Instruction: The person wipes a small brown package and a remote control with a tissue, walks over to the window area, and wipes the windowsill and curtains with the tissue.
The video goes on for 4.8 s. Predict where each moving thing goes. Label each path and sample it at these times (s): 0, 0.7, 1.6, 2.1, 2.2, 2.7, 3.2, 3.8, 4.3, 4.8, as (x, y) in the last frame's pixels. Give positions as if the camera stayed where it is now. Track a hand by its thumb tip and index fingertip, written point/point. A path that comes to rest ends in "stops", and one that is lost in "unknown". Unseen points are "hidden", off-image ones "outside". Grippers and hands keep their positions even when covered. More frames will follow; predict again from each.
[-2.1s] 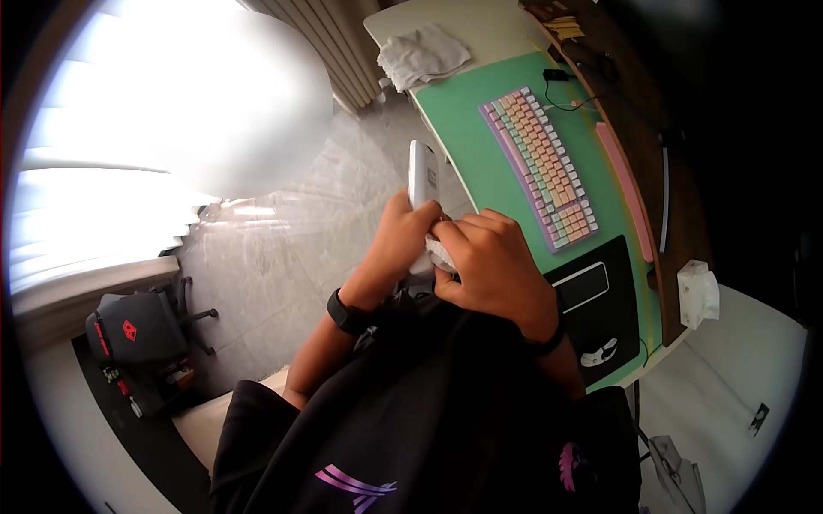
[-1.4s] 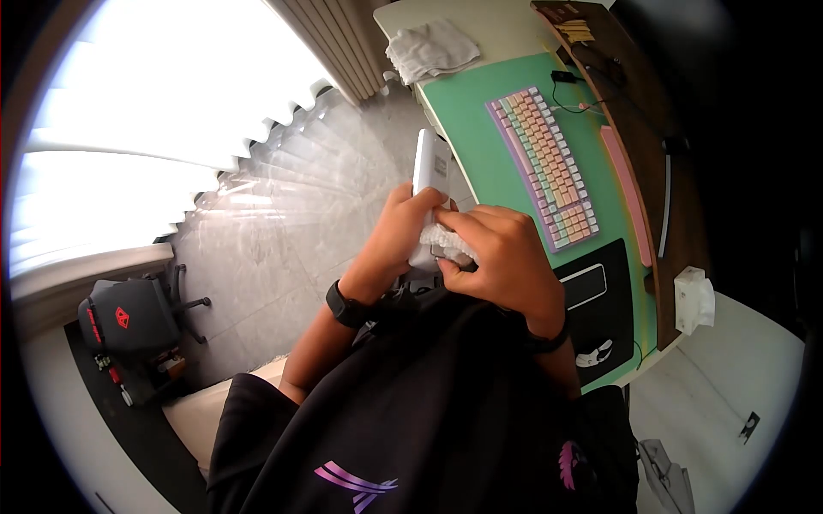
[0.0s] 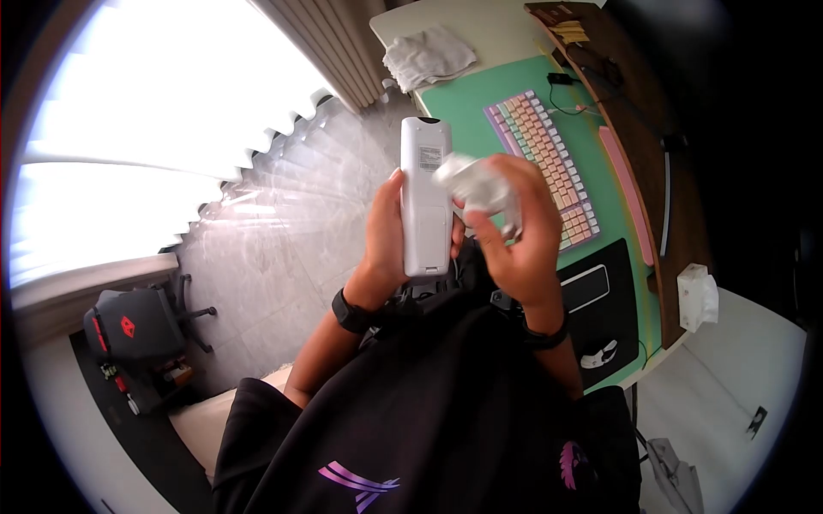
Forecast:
white remote control: (426, 197) (461, 226) (476, 256) (473, 254) (472, 256) (466, 268) (467, 274) (469, 267) (476, 247) (473, 246)
crumpled white tissue: (478, 188) (485, 193) (564, 213) (532, 212) (529, 213) (525, 210) (534, 221) (537, 215) (539, 203) (545, 200)
left hand: (401, 174)/(461, 182) (437, 197)/(486, 231) (450, 244)/(501, 251) (474, 237)/(485, 262) (471, 238)/(483, 263) (471, 249)/(470, 280) (468, 255)/(463, 295) (472, 253)/(473, 278) (474, 239)/(478, 254) (473, 226)/(485, 252)
right hand: (478, 211)/(488, 167) (501, 209)/(496, 177) (536, 232)/(552, 195) (534, 227)/(539, 196) (532, 227)/(534, 195) (523, 227)/(526, 207) (522, 238)/(528, 229) (527, 233)/(529, 226) (528, 214)/(532, 204) (530, 204)/(545, 191)

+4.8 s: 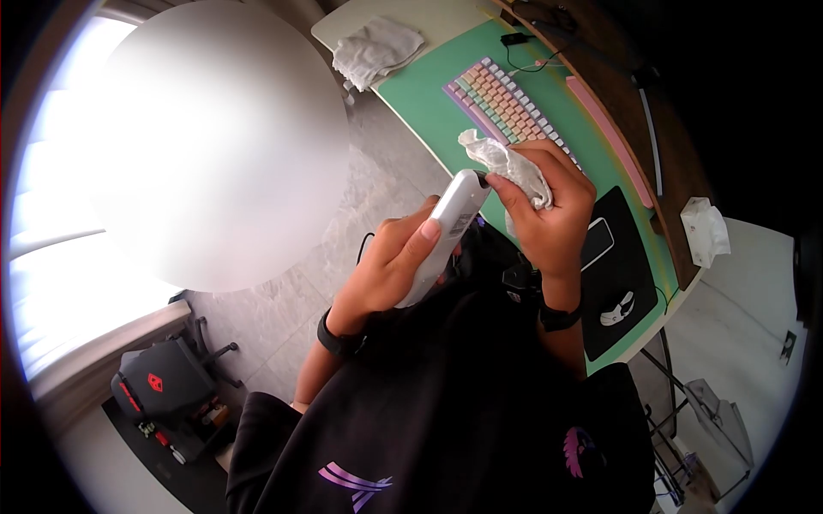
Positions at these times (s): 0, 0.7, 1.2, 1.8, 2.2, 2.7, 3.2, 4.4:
white remote control: (444, 235) (444, 241) (440, 252) (447, 245) (453, 245) (474, 217) (473, 229) (438, 221)
crumpled white tissue: (509, 168) (477, 188) (466, 190) (513, 171) (550, 201) (544, 200) (550, 210) (504, 211)
left hand: (435, 216)/(460, 237) (446, 221)/(456, 242) (443, 228)/(451, 252) (436, 228)/(467, 240) (413, 216)/(487, 228) (484, 245)/(486, 198) (487, 238)/(495, 180) (444, 223)/(451, 174)
right hand: (495, 176)/(507, 160) (508, 193)/(477, 163) (489, 201)/(471, 171) (514, 178)/(508, 140) (531, 210)/(517, 179) (518, 209)/(514, 185) (526, 215)/(513, 196) (501, 233)/(473, 192)

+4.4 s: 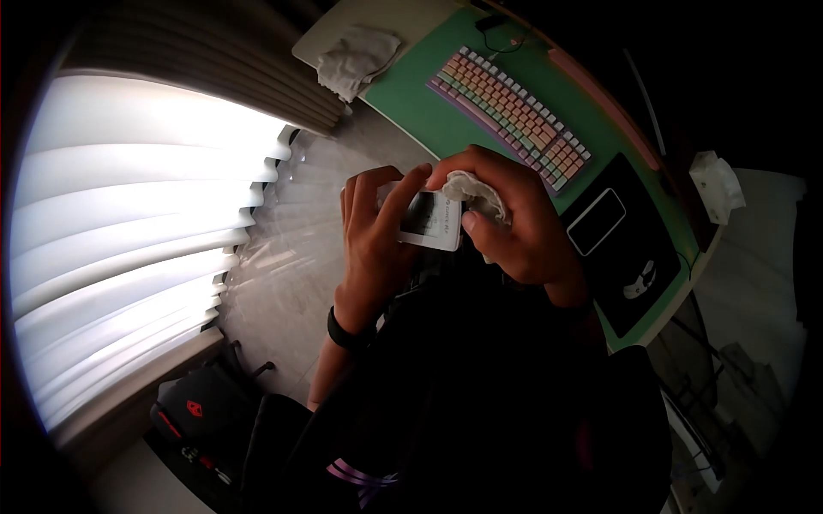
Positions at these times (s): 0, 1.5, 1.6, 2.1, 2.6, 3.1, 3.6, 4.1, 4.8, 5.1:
white remote control: (422, 216) (425, 221) (426, 221) (438, 219) (439, 219) (431, 219) stops
crumpled white tissue: (475, 195) (508, 213) (518, 212) (528, 211) (514, 218) (495, 202) (491, 202) (487, 202) (485, 200) (480, 201)
left hand: (430, 217)/(424, 169) (414, 227)/(427, 182) (416, 228)/(429, 181) (424, 226)/(442, 178) (428, 221)/(432, 177) (424, 221)/(432, 180) (420, 219)/(430, 179) (428, 219)/(430, 179) (434, 218)/(429, 176) (427, 216)/(426, 175)
right hand: (475, 218)/(441, 182) (494, 227)/(494, 198) (502, 223)/(500, 201) (505, 223)/(489, 187) (494, 236)/(459, 185) (478, 217)/(453, 186) (478, 215)/(455, 183) (479, 226)/(445, 185) stops

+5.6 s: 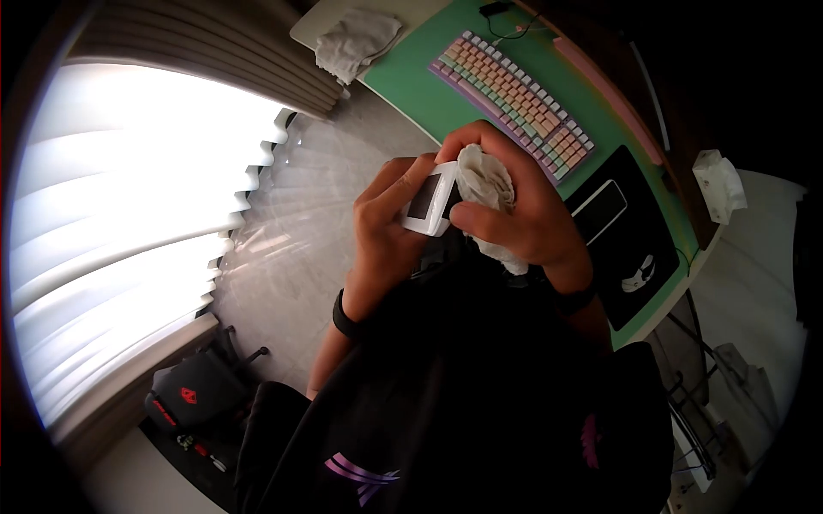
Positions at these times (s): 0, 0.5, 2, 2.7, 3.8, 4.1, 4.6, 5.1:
white remote control: (427, 198) (434, 208) (419, 192) (425, 191) (422, 224) (426, 220) (442, 221) (477, 157)
crumpled white tissue: (486, 184) (493, 192) (480, 194) (476, 186) (480, 231) (480, 223) (494, 233) (444, 214)
left hand: (441, 199)/(437, 155) (455, 211)/(453, 162) (418, 191)/(422, 151) (439, 197)/(435, 148) (451, 222)/(456, 176) (456, 220)/(456, 171) (455, 221)/(466, 171) (464, 220)/(469, 196)
right hand: (451, 212)/(451, 161) (454, 223)/(453, 171) (468, 222)/(442, 149) (437, 218)/(443, 151) (452, 226)/(435, 218) (453, 214)/(442, 213) (440, 239)/(440, 203) (444, 199)/(460, 190)

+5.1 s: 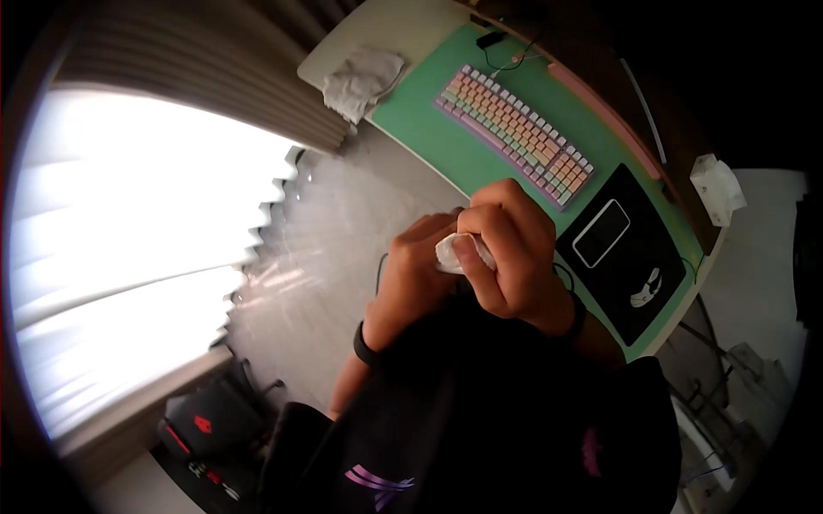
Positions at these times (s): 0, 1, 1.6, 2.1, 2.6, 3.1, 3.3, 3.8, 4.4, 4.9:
white remote control: (483, 195) (519, 115) (606, 78) (608, 71) stops
crumpled white tissue: (457, 252) hidden (554, 171) (567, 171) (562, 172) (544, 178) (516, 180) (402, 217) (249, 282) (226, 329)
left hand: (475, 254)/(477, 233) (525, 146)/(529, 132) (606, 100)/(606, 70) (606, 90)/(606, 60) (601, 86)/(595, 55) (576, 120)/(571, 113) (502, 171)/(505, 171) (379, 217)/(381, 211) (238, 295)/(232, 281) (215, 344)/(193, 343)
right hand: (455, 238)/(470, 230) (511, 176)/(530, 170) (547, 174)/(556, 174) (563, 172)/(566, 175) (558, 174)/(560, 179) (541, 179)/(547, 176) (517, 188)/(519, 173) (415, 222)/(417, 197) (256, 277)/(240, 255) (228, 326)/(214, 314)

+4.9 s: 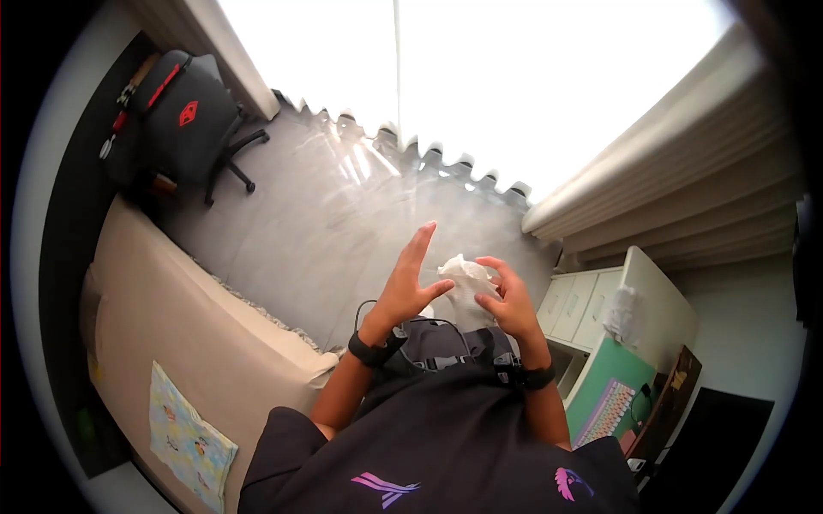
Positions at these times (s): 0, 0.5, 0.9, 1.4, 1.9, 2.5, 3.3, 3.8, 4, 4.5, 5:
crumpled white tissue: (467, 288) (412, 255) (413, 171) (406, 117) (385, 73) (356, 53) (408, 29) (478, 48) (479, 46) (436, 49) (419, 26)
white sheer curtain panel: (540, 84) (540, 84) (540, 84) (540, 84) (540, 84) outside (557, 49) (574, 73) (583, 72) (597, 107) (593, 123)
white sheer curtain panel: (321, 58) (321, 58) (321, 58) (321, 58) (321, 58) (321, 58) (321, 58) outside outside (212, 41) (201, 8)
left hand: (453, 285)/(432, 224) (399, 245)/(364, 201) (401, 157)/(390, 138) (400, 93)/(400, 88) outside outside (435, 14)/(441, 14) (358, 24)/(360, 23) (322, 47)/(321, 47) (303, 66)/(299, 58) (344, 30)/(343, 23)
right hand: (479, 299)/(480, 262) (427, 255)/(417, 229) (423, 171)/(418, 160) (421, 110)/(416, 107) (392, 63)/(393, 64) (366, 47)/(366, 47) (412, 24)/(419, 20) (487, 36)/(504, 38) (486, 35)/(497, 40) (442, 48)/(443, 39) (421, 26)/(426, 20)

